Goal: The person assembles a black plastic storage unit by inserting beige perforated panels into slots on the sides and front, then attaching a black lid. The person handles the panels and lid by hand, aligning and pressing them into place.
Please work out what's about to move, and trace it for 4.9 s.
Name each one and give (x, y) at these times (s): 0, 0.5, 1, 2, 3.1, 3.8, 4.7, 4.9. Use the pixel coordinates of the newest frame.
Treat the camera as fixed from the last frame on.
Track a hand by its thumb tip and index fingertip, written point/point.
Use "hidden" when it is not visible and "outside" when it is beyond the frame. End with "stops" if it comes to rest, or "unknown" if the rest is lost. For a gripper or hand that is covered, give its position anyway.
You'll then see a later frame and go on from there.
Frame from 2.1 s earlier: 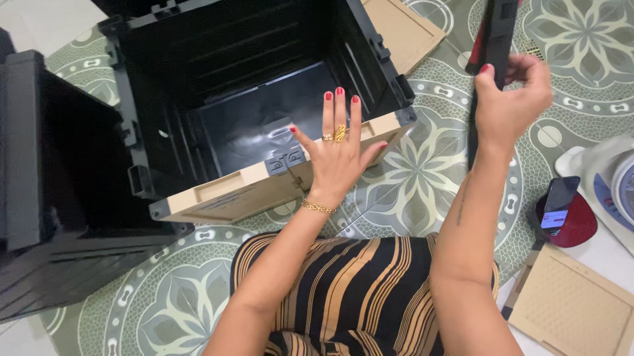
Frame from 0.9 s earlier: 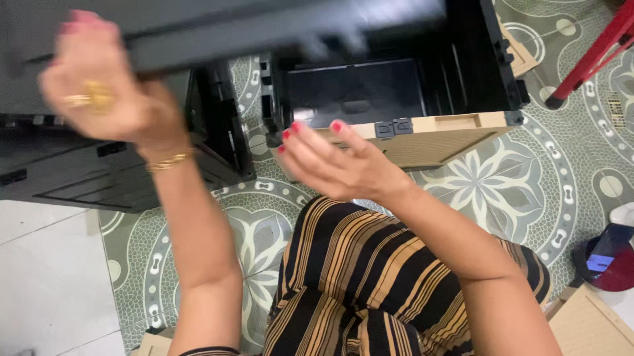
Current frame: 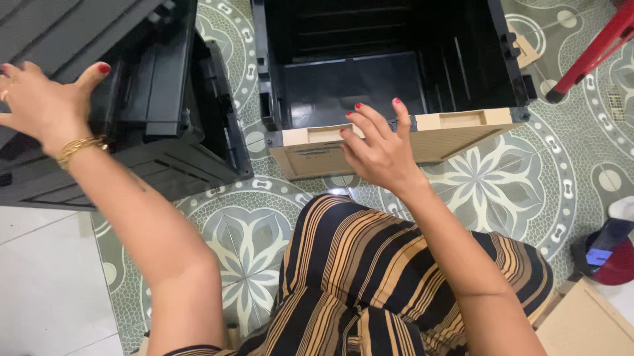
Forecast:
black ribbed lid: (59, 40) (93, 24) (93, 24) (93, 24) hidden hidden hidden hidden
black storage box with beige doors: (381, 74) (381, 74) (385, 83) (390, 77) (379, 31) (377, 31) (374, 36) (372, 34)
left hand: (102, 76)/(20, 64) (293, 108)/(249, 77) (309, 100)/(254, 83) (304, 85)/(255, 77) (308, 30)/(262, 32) (304, 35)/(259, 34) (306, 22)/(262, 29) (342, 7)/outside
right hand: (344, 141)/(348, 132) (446, 95)/(472, 81) (496, 92)/(541, 84) (482, 83)/(544, 68) (474, 13)/outside (465, 23)/outside (474, 22)/outside (532, 14)/outside

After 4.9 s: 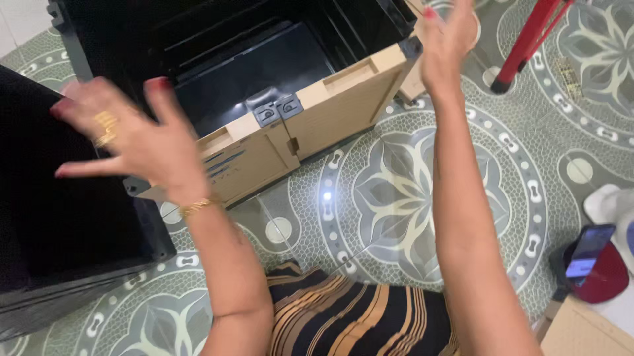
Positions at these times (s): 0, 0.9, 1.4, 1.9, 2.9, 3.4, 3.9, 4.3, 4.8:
beige perforated panel: (416, 74) (430, 44) (436, 90) (439, 141) (500, 251) stops
beige perforated panel: hidden hidden (466, 25) (466, 25) (429, 34) (427, 51) (437, 150) (439, 153) (432, 196)
left hand: (157, 81)/(94, 81) (346, 108)/(297, 56) (344, 102)/(289, 54) (342, 100)/(287, 55) (347, 100)/(297, 51) (354, 105)/(303, 50) (344, 108)/(292, 60) (342, 107)/(288, 59) (337, 107)/(281, 60)
right hand: (428, 19)/outside (398, 108)/(411, 76) (402, 137)/(405, 130) (386, 124)/(398, 96) (376, 88)/(378, 76) (383, 106)/(385, 91) (388, 198)/(402, 175) (384, 144)/(398, 92) (384, 173)/(413, 132)

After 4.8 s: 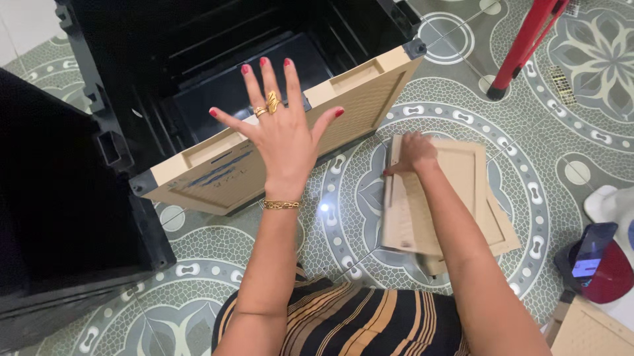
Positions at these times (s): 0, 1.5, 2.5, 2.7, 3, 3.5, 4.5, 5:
black storage box with beige doors: (253, 89) (250, 78) (254, 73) (255, 75) (252, 71) (256, 72) (255, 78) (259, 82)
beige perforated panel: (436, 196) (427, 231) stops
left hand: (342, 108)/(286, 61) (163, 132)/(94, 161) (165, 138)/(145, 149) (167, 128)/(122, 131) (258, 115)/(227, 107) (260, 132)/(242, 113) (268, 130)/(257, 106) (219, 161)/(160, 111)
right hand: (384, 177)/(411, 137) (420, 43)/(444, 18) (270, 120)/(292, 79) (277, 106)/(296, 95) (280, 101)/(296, 95) (280, 101)/(295, 92) (267, 99)/(278, 99) (270, 93)/(281, 98)

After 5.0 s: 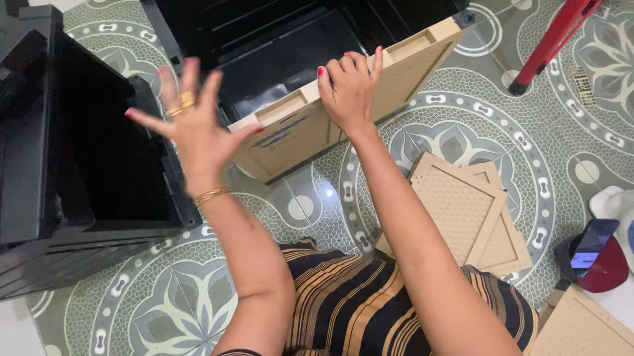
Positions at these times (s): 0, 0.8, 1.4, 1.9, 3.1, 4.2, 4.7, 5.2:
black storage box with beige doors: (305, 59) (314, 52) (337, 45) (354, 38) (375, 26) (405, 37) (419, 35) (432, 32)
left hand: (269, 128)/(223, 75) (251, 109)/(226, 83) (295, 94)/(276, 73) (332, 85)/(319, 61) (354, 50)/(338, 19) (401, 59)/(370, 13) (371, 76)/(346, 37) (334, 85)/(308, 52)
right hand: (322, 68)/(330, 75) (330, 68)/(340, 73) (372, 46)/(375, 50) (417, 30)/(414, 37) (349, 92)/(382, 60) (423, 31)/(446, 8) unknown

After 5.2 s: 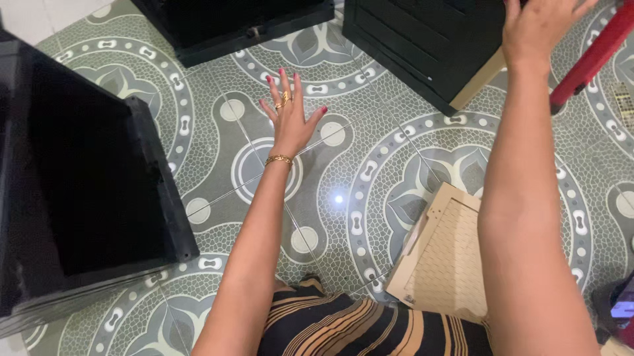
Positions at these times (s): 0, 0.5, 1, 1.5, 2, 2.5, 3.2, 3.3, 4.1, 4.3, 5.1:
black storage box with beige doors: (436, 40) (461, 25) stops
left hand: (326, 111)/(295, 75) (243, 111)/(200, 82) (116, 111)/(86, 80) (111, 143)/(84, 116) (84, 212)/outside (56, 216)/outside (65, 217)/outside (68, 216)/outside (67, 209)/outside stops
right hand: (508, 8)/outside (450, 35)/outside (311, 92)/(314, 64) (233, 155)/(232, 131) (120, 202)/(133, 183) (166, 199)/(183, 176) (232, 225)/(256, 179) (239, 225)/(264, 179) (247, 230)/(264, 183) (254, 219)/(271, 175) (276, 197)/(293, 160)

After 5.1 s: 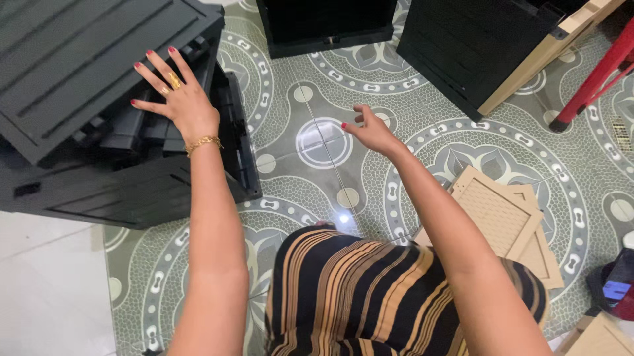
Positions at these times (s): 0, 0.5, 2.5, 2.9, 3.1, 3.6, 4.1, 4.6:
black storage box with green sticker: (327, 20) (327, 20) hidden hidden hidden (301, 12) outside (334, 12)
left hand: (190, 105)/(167, 51) (257, 100)/(210, 46) unknown
right hand: (343, 127)/(357, 107) (380, 112)/(392, 95) (378, 148)/(378, 122) (380, 151)/(380, 124) (379, 149)/(380, 123) (380, 149)/(383, 121) (410, 35)/outside (433, 28)/outside

